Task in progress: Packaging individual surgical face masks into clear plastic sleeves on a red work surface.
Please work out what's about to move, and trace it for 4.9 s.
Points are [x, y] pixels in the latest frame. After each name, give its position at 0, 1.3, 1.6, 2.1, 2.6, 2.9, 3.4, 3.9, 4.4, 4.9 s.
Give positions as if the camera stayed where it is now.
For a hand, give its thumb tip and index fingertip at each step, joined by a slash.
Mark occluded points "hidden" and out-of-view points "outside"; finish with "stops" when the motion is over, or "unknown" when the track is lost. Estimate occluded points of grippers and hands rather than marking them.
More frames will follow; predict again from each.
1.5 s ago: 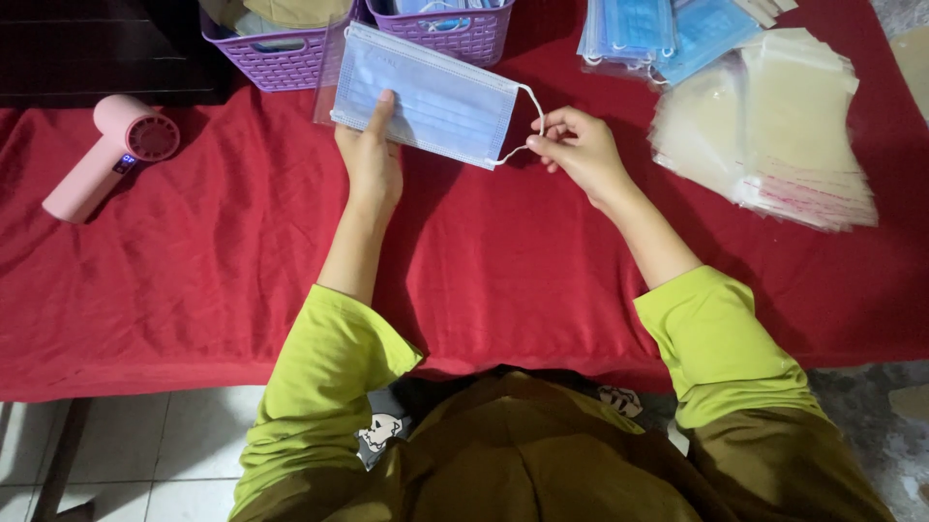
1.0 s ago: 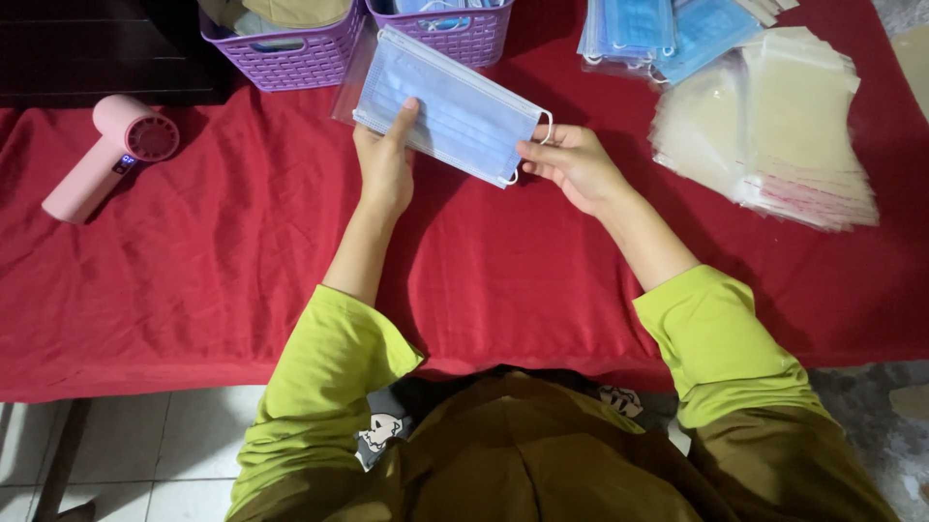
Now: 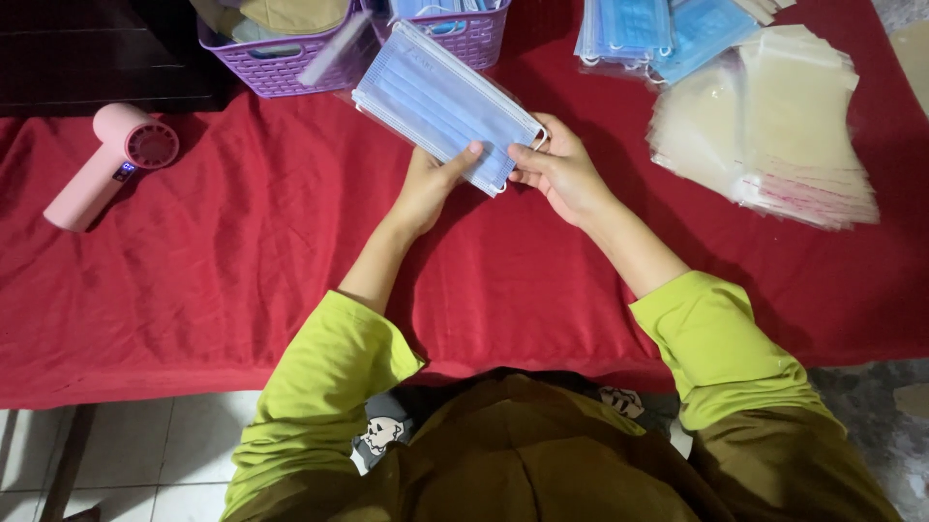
light blue surgical mask: [447, 107] [448, 112] [448, 112] [424, 103] [552, 39] [682, 15] [743, 14] stops
clear plastic sleeve with white header: [434, 99] [435, 104] [435, 104] [418, 101] [549, 36] [682, 15] [754, 13] stops
left hand: [484, 140]/[475, 120] [458, 130]/[466, 116] [469, 138]/[474, 119] [440, 119]/[450, 105] [473, 142]/[476, 116] [475, 146]/[484, 124] [485, 151]/[493, 134] [454, 10]/[448, 28] [427, 15]/[449, 9] [435, 25]/[465, 21]
right hand: [507, 146]/[515, 119] [509, 145]/[540, 84] [510, 144]/[546, 81] [522, 133]/[538, 94] [577, 87]/[591, 76] [678, 49]/[673, 50] [762, 49]/[781, 31] [750, 110]/[787, 105] [748, 112]/[778, 113] [746, 115]/[772, 116]

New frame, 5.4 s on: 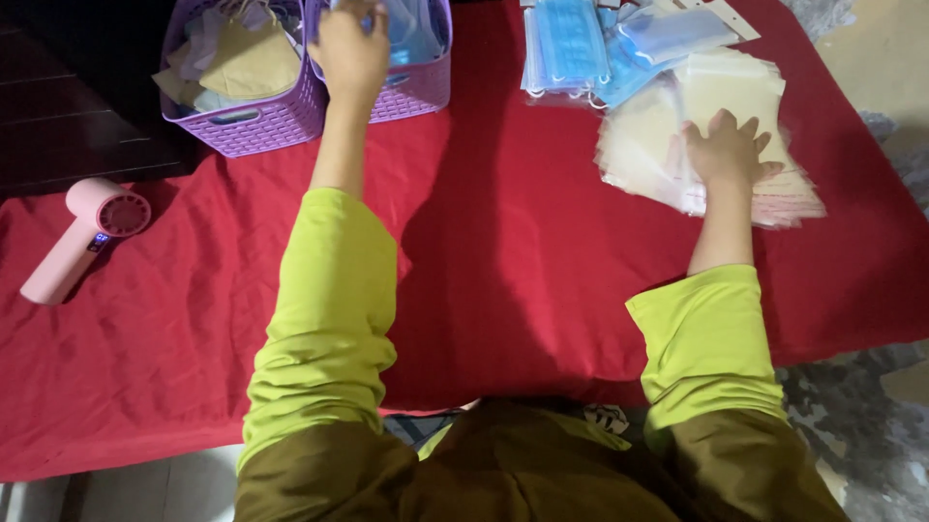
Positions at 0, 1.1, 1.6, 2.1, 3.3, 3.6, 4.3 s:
light blue surgical mask: [389, 20] [487, 144] [482, 190] [458, 207] stops
clear plastic sleeve with white header: hidden hidden hidden [736, 118] [385, 138] [403, 126] [375, 130]
left hand: [377, 8]/[383, 6] [531, 224]/[549, 205] [465, 183]/[411, 147] [438, 185]/[436, 164] [415, 146]/[419, 143] [413, 145]/[413, 132] [408, 155]/[397, 137]
right hand: [689, 124]/[715, 124] [500, 148]/[503, 110] [476, 171]/[471, 149] [733, 133]/[731, 135] [469, 181]/[482, 128] [458, 188]/[459, 175] [468, 168]/[473, 145]

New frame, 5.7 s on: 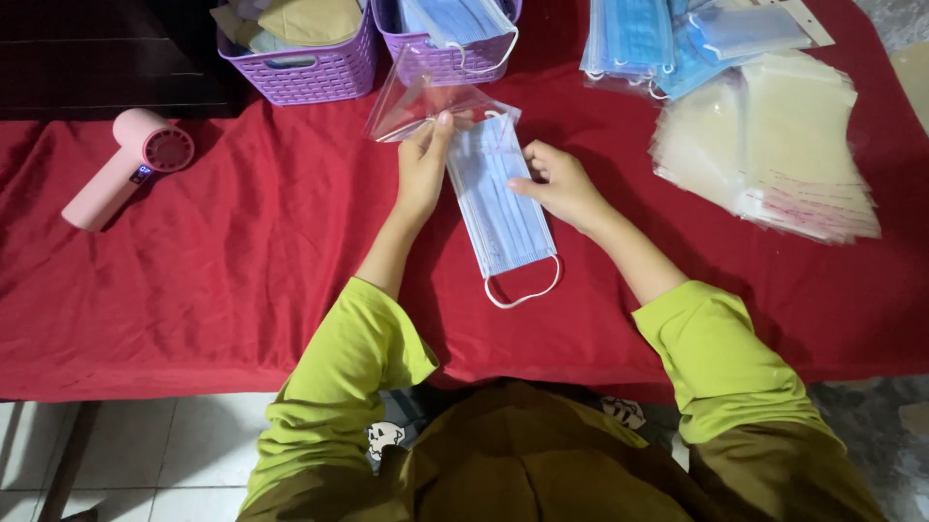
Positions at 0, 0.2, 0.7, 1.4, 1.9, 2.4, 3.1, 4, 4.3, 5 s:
light blue surgical mask: [499, 194] [502, 195] [522, 204] [532, 181] [537, 173] [527, 188] [521, 191] [510, 207] [522, 207] [485, 147]
clear plastic sleeve with white header: [440, 104] [440, 103] [457, 106] [424, 110] [422, 112] [434, 119] [444, 118] [458, 114] [453, 116] [393, 107]
left hand: [451, 110]/[472, 118] [450, 110]/[468, 114] [475, 121]/[485, 128] [438, 114]/[425, 94] [443, 112]/[431, 99] [461, 120]/[454, 99] [468, 125]/[466, 101] [484, 138]/[483, 104] [488, 145]/[486, 108] [437, 113]/[415, 75]
right hand: [508, 185]/[513, 166] [505, 178]/[509, 162] [520, 161]/[511, 136] [544, 137]/[543, 115] [556, 126]/[561, 98] [537, 144]/[538, 120] [532, 150]/[529, 127] [512, 162]/[505, 151] [519, 159]/[517, 146] [525, 168]/[527, 154]

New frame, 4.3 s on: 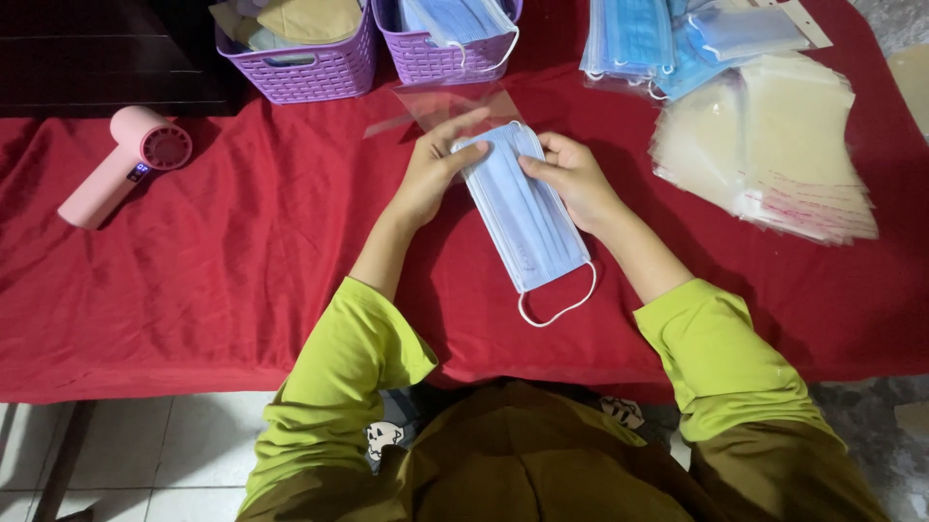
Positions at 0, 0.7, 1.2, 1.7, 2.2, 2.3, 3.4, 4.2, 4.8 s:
light blue surgical mask: [521, 207] [484, 146] [476, 122] [481, 126] [476, 120] [476, 117] [456, 109] [465, 111] [460, 100]
clear plastic sleeve with white header: [453, 116] [393, 106] [370, 105] [369, 107] [421, 101] [422, 100] [413, 99] [447, 99] [449, 92]
left hand: [488, 145]/[486, 108] [437, 112]/[416, 74] [427, 106]/[374, 62] [432, 107]/[370, 59] [482, 133]/[460, 107] [493, 135]/[470, 107] [473, 127]/[453, 106] [515, 158]/[505, 134] [502, 146]/[500, 132]
right hand: [518, 159]/[516, 146] [525, 168]/[526, 154] [530, 153]/[528, 137] [531, 152]/[533, 136] [526, 149]/[533, 130] [525, 148]/[533, 129] [538, 143]/[534, 139] [519, 155]/[517, 145] [522, 154]/[513, 142]

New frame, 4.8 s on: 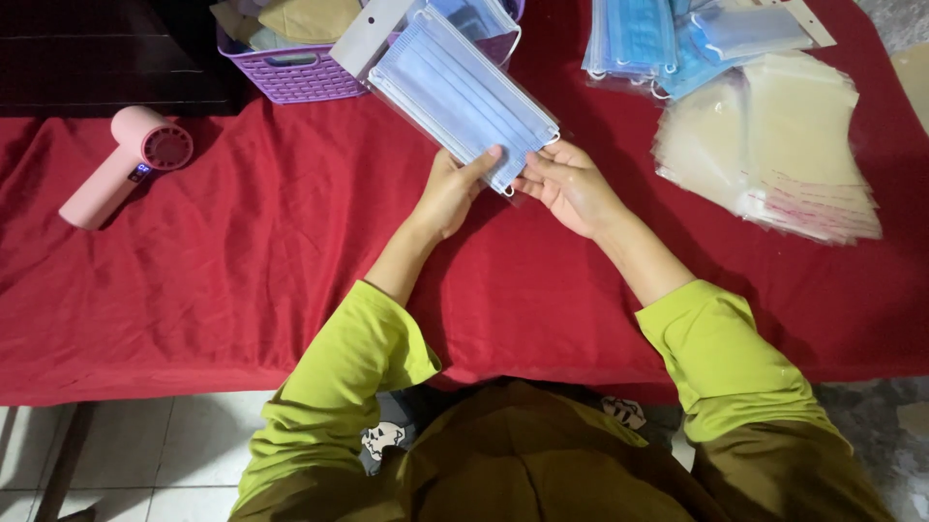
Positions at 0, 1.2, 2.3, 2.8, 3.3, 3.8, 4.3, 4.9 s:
light blue surgical mask: [463, 99] [609, 39] [637, 32] stops
clear plastic sleeve with white header: [451, 90] [609, 41] [637, 36] stops
light blue surgical mask: [479, 16] [479, 16] [496, 55] [491, 147] [492, 176] stops
clear plastic sleeve with white header: hidden hidden hidden hidden [793, 130] [744, 106] [492, 137] [459, 104]
left hand: [504, 144]/[503, 130] [508, 162]/[503, 118] [515, 149]/[516, 119] [506, 172]/[511, 184] [482, 175]/[484, 137] [486, 169]/[493, 156] [497, 162]/[487, 154] [468, 130]/[457, 127]
right hand: [525, 152]/[516, 141] [633, 85]/[647, 70] [593, 103]/[576, 92] [531, 170]/[518, 148] [804, 138]/[823, 105] [735, 73]/[739, 75] [496, 177]/[491, 160] [507, 175]/[504, 161]

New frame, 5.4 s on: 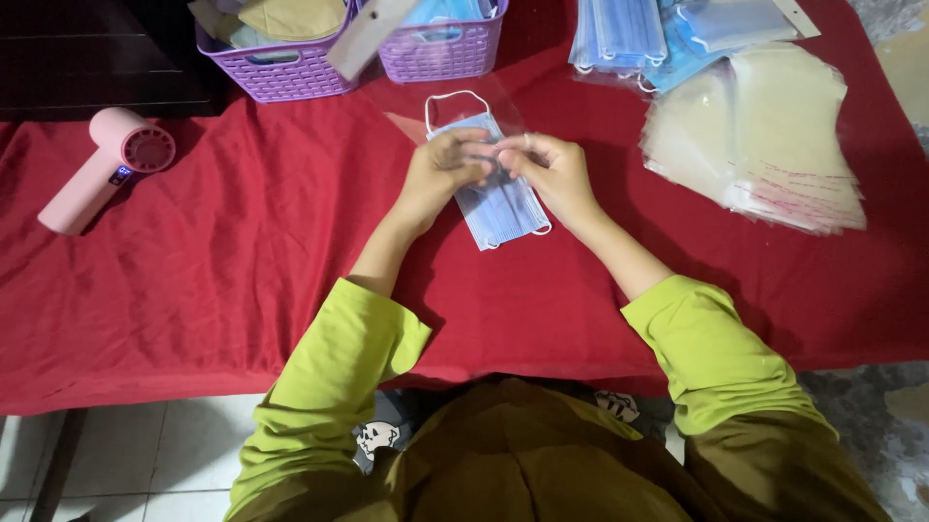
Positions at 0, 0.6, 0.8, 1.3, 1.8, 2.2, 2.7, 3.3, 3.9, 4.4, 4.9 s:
light blue surgical mask: [488, 180] [484, 173] [486, 166] [520, 220] [520, 215] [507, 208] [523, 166] [521, 159] [522, 170] [524, 171] [518, 186]
clear plastic sleeve with white header: [436, 96] [389, 90] [379, 91] [471, 154] [479, 159] [460, 145] [427, 108] [422, 107] [425, 109] [431, 116] [431, 118]
left hand: [493, 171]/[486, 131] [439, 111]/[441, 112] [428, 108]/[438, 112] [490, 153]/[496, 161] [491, 153]/[500, 156] [465, 138]/[472, 142] [438, 119]/[402, 75] [435, 118]/[409, 87] [446, 124]/[426, 89] [445, 122]/[428, 90] [449, 123]/[437, 93]
right hand: [501, 155]/[501, 142] [502, 181]/[508, 166] [504, 179]/[511, 163] [504, 197]/[487, 161] [495, 175]/[488, 160] [500, 177]/[497, 132] [534, 135]/[552, 90] [534, 131]/[551, 87] [536, 134]/[549, 94] [538, 133]/[542, 92] [522, 149]/[526, 109]

